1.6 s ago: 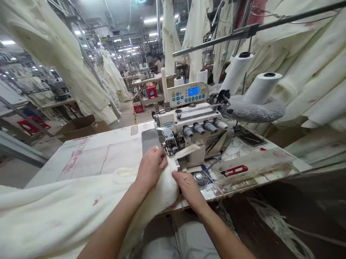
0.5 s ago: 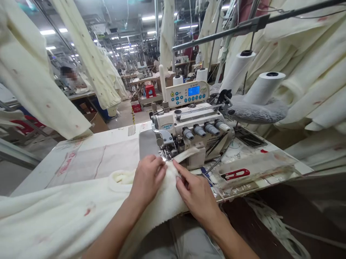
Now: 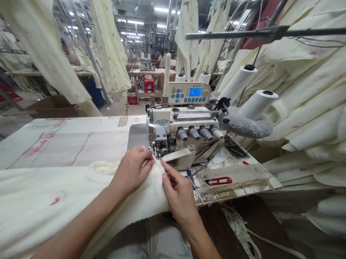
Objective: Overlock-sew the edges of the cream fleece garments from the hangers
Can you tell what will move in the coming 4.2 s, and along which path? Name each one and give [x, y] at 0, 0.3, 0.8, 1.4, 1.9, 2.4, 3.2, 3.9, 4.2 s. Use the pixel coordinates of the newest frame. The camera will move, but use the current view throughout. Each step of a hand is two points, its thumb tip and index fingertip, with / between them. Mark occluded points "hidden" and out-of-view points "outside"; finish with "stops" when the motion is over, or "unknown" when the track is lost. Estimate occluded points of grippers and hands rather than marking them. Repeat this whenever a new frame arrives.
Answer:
cream fleece garment: [65, 201] [55, 211] [41, 216] [55, 202] [56, 193] [35, 220] [18, 227] [28, 209] outside
left hand: [151, 159]/[151, 165] [150, 158]/[150, 163] [152, 157]/[150, 159] [151, 159]/[151, 160] [149, 164]/[152, 158] [153, 207]/[162, 199] [146, 153]/[144, 151] [142, 130]/[140, 130] [128, 126]/[126, 126]
right hand: [166, 175]/[162, 161] [166, 172]/[163, 158] [162, 173]/[165, 188] [167, 178]/[161, 160] [165, 180]/[167, 170] [164, 208]/[164, 214] [177, 194]/[169, 196] [171, 167]/[167, 164] [156, 193]/[150, 186]

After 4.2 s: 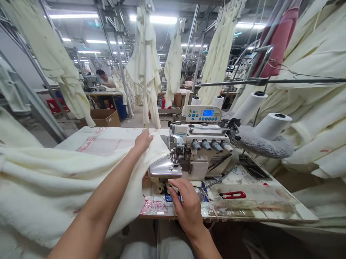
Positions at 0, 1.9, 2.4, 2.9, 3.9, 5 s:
cream fleece garment: [65, 183] [109, 65] stops
cream fleece garment: hidden hidden hidden outside [61, 212] [106, 178]
left hand: [152, 137]/[150, 137] [114, 186]/[118, 179] unknown
right hand: [175, 190]/[170, 183] [200, 219]/[201, 198] unknown

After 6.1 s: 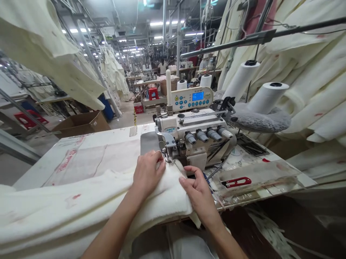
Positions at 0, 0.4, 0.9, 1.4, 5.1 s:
cream fleece garment: [81, 212] [78, 222] [60, 245] [54, 228] outside
left hand: [162, 158]/[162, 162] [169, 208]/[175, 198] [175, 210]/[183, 204] [167, 172]/[166, 165] outside
right hand: [180, 175]/[183, 169] [177, 199]/[177, 201] [184, 210]/[179, 219] [191, 201]/[186, 201] unknown

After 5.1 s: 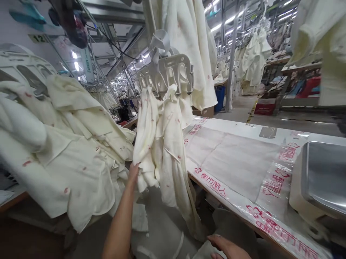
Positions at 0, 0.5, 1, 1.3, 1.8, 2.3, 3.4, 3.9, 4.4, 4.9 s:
cream fleece garment: [149, 140] [161, 150] [187, 169] [192, 143] [214, 172] [218, 154] [249, 172] [245, 174] [261, 176] [264, 174]

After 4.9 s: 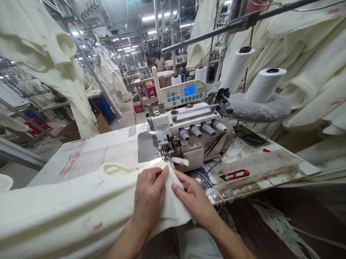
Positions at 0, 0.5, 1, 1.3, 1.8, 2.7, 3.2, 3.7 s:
cream fleece garment: [81, 212] [82, 209] [75, 220] [74, 222] [70, 222] [80, 211] [71, 207] [41, 220]
left hand: [162, 179]/[169, 167] [164, 185]/[174, 171] [166, 199]/[170, 199] [174, 209]/[181, 201] [176, 216]/[184, 207] [151, 192]/[165, 171] [149, 160]/[158, 151] [137, 203]/[140, 190]
right hand: [171, 185]/[165, 170] [174, 180]/[177, 181] [175, 202]/[175, 203] [177, 205]/[176, 214] [186, 201]/[176, 192] [183, 182]/[178, 181] [177, 172]/[173, 170] [165, 189]/[163, 192]

